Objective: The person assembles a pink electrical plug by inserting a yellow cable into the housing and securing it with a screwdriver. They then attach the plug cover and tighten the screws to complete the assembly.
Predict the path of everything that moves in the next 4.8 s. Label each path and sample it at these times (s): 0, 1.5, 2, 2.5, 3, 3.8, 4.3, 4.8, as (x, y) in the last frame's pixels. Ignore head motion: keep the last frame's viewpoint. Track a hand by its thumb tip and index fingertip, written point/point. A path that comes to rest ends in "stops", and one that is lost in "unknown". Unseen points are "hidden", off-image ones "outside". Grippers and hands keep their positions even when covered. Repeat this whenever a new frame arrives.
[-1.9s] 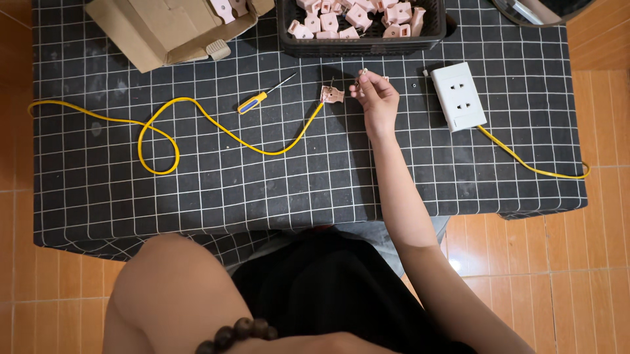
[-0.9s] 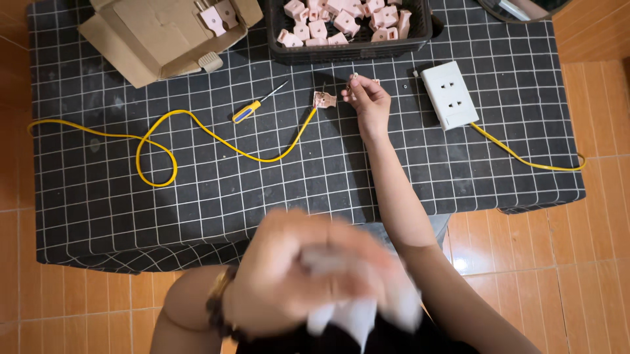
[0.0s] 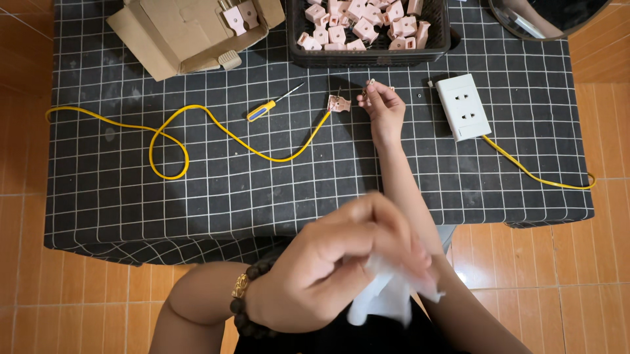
yellow and blue screwdriver: (269, 105) (269, 105) (269, 105) (269, 105) (269, 105) (297, 98) (297, 94) (280, 103)
crumpled white tissue: (389, 293) hidden (269, 263) (67, 197) (71, 206) stops
metal plug pin: (370, 84) (370, 85) (374, 84) (373, 85) (372, 85) (356, 95) (363, 90) (369, 88)
left hand: (374, 251)/(420, 270) outside/(411, 345) (227, 231)/(240, 243) (75, 209)/(76, 189) (162, 156)/(162, 144) (302, 100)/(295, 88) (301, 109)/(297, 101) (323, 127)/(334, 107)

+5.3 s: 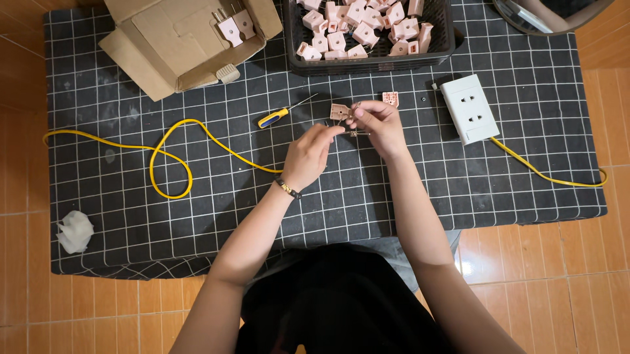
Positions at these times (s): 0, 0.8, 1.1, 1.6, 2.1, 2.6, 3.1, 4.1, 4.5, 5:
yellow and blue screwdriver: (282, 113) (282, 113) (282, 113) (291, 110) (301, 122) (301, 124) (304, 124) stops
left hand: (325, 138)/(342, 129) (330, 140)/(348, 136) (335, 143)/(347, 132) (280, 110)/(287, 103) (304, 123)/(305, 117) (304, 124)/(304, 119) (298, 119)/(304, 112) (294, 120)/(297, 106) (299, 121)/(297, 102) (294, 119)/(300, 106)
right hand: (354, 107)/(351, 102) (351, 111)/(347, 105) (350, 107)/(345, 102) (360, 97)/(357, 91) (357, 99)/(355, 93) (354, 102)/(355, 96) stops

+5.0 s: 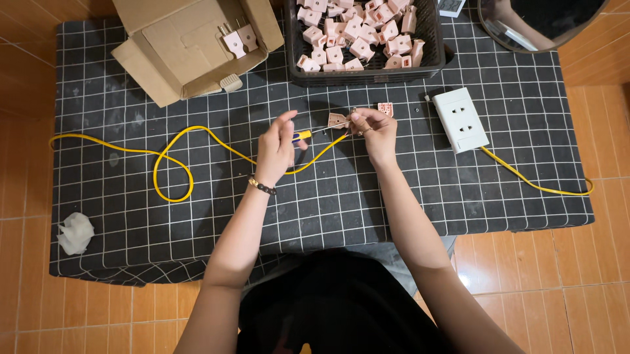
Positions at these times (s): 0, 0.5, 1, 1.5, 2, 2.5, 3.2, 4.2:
yellow and blue screwdriver: (303, 135) (304, 132) (307, 136) (272, 116) stops
left hand: (292, 126)/(299, 114) (302, 128)/(307, 120) (309, 141)/(315, 125) (280, 126)/(276, 108) (314, 252)/(320, 245) (269, 226)/(280, 213) (287, 251)/(288, 249) (294, 296)/(281, 302)

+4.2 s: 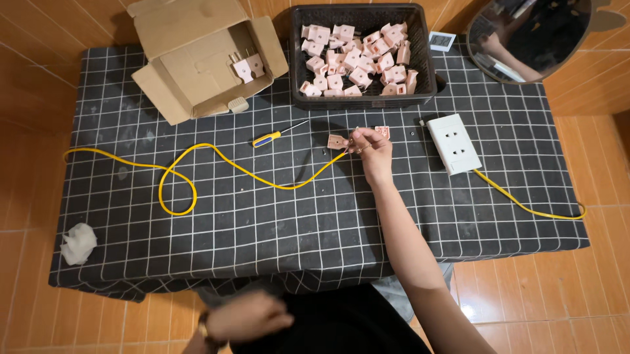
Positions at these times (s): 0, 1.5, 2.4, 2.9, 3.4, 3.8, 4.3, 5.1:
yellow cable: (203, 146) (204, 148) (204, 148) (206, 148) (209, 151) (210, 151) (210, 155) (209, 158)
pink plug housing base: (382, 132) (366, 132) (344, 135) (347, 137) (352, 139) (344, 143) (324, 166) (321, 179)
metal plug pin: (353, 135) (343, 128) (350, 131) (352, 134) (359, 134) (351, 133) (328, 151) (321, 167)
left hand: (290, 318)/(276, 325) (320, 160)/(326, 152) (324, 168)/(336, 148) (328, 172)/(339, 153) (333, 174)/(341, 158) (315, 155)/(320, 144) (314, 159)/(318, 156) (318, 168)/(322, 165)
right hand: (353, 132)/(351, 132) (367, 126)/(369, 125) (341, 142)/(341, 122) (343, 137)/(341, 126) (356, 132)/(344, 126) (347, 138)/(333, 135) (326, 156)/(314, 158) (318, 178)/(309, 179)

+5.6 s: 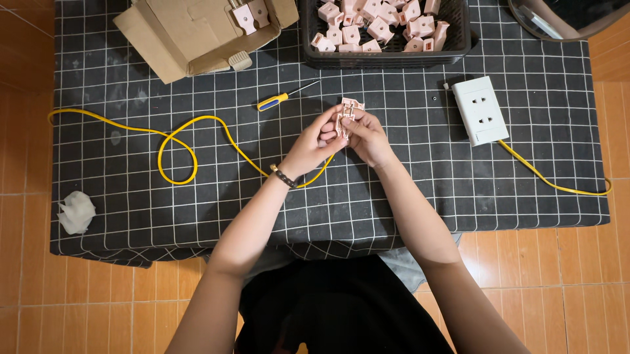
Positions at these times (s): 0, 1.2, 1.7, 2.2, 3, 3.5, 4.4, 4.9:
pink plug cover half: (352, 104) hidden (330, 115) (343, 104) (349, 109) stops
pink plug housing base: (344, 122) (340, 126) (359, 106) (351, 112) stops
metal plug pin: (351, 109) (344, 113) (367, 93) hidden hidden hidden hidden hidden
left hand: (350, 138)/(345, 99) (374, 116)/(380, 105) (338, 97)/(331, 91) (336, 106)/(337, 98) (347, 116)/(352, 109) (348, 120)/(357, 106) (348, 122)/(361, 111) (353, 125)/(355, 106)
right hand: (339, 114)/(330, 115) (333, 115)/(325, 125) (358, 97)/(345, 96) (344, 102)/(335, 105) (339, 109)/(333, 101) (342, 109)/(338, 93) (346, 113)/(340, 106) (360, 103)/(345, 112)

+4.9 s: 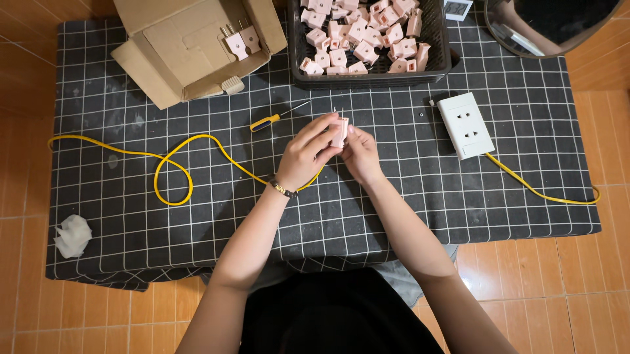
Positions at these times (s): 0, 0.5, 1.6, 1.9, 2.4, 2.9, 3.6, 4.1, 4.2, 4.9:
yellow cable: (203, 136) (203, 135) (207, 143) (217, 157) (242, 161) (235, 163) (210, 145) stops
pink plug cover half: (339, 131) (337, 128) (329, 144) (328, 198) (400, 195) (390, 189) (337, 129) (332, 131) (332, 131) (311, 154)
pink plug housing base: (343, 133) (340, 130) (331, 146) (330, 200) (399, 197) (389, 191) (338, 130) (333, 132) (332, 132) (312, 155)
left hand: (342, 145)/(343, 127) (339, 142)/(342, 125) (308, 110)/(326, 110) (358, 109)/(363, 105) (445, 117)/(449, 113) (438, 107)/(435, 112) (325, 133)/(318, 127) (325, 132)/(323, 125) (324, 130)/(323, 124) (333, 145)/(326, 123)
right hand: (349, 123)/(335, 132) (345, 130)/(330, 132) (326, 149)/(313, 145) (339, 207)/(321, 207) (402, 193)/(392, 207) (393, 186)/(382, 197) (332, 139)/(334, 128) (326, 139)/(328, 126) (326, 139)/(329, 126) (306, 163)/(311, 155)

